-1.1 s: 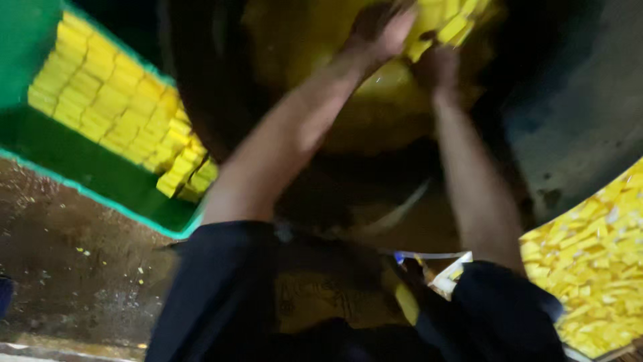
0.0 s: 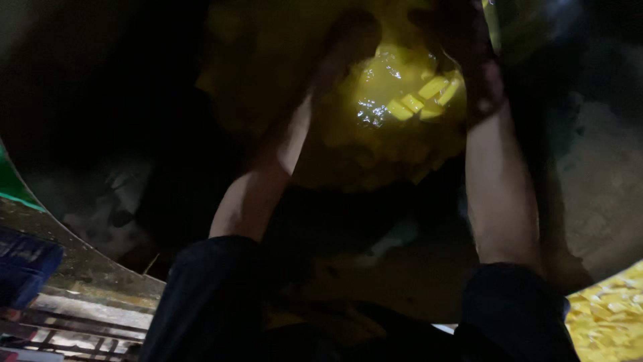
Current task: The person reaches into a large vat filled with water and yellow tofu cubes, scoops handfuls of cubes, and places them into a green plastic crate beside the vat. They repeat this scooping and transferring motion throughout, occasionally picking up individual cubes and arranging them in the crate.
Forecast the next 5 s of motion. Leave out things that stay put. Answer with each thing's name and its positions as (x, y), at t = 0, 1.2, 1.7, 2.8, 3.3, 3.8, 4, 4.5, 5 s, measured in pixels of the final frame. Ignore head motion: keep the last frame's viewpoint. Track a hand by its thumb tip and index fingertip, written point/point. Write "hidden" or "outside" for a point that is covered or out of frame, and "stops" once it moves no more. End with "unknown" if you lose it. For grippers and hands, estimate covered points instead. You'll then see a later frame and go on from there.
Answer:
stack of yellow tofu cubes: hidden hidden hidden (195, 169) (218, 158) hidden hidden hidden hidden
handful of yellow tofu cubes: hidden hidden hidden hidden hidden hidden hidden (388, 118) (370, 112)
right hand: (402, 12)/(410, 21) (390, 64)/(395, 55) (338, 74)/(348, 69) (145, 199)/(146, 178) (158, 165)/(163, 136) (334, 217)/(352, 180) (382, 115)/(395, 100) (388, 111)/(402, 102) (388, 42)/(401, 44)

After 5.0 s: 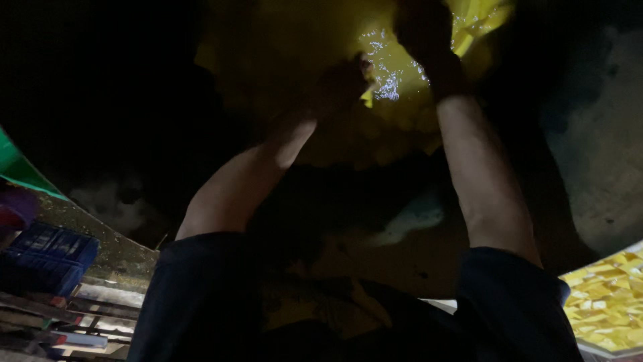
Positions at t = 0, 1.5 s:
handful of yellow tofu cubes: (368, 88) (366, 14)
left hand: (376, 73)/(374, 58) outside
right hand: (382, 13)/(396, 13) (367, 39)/outside

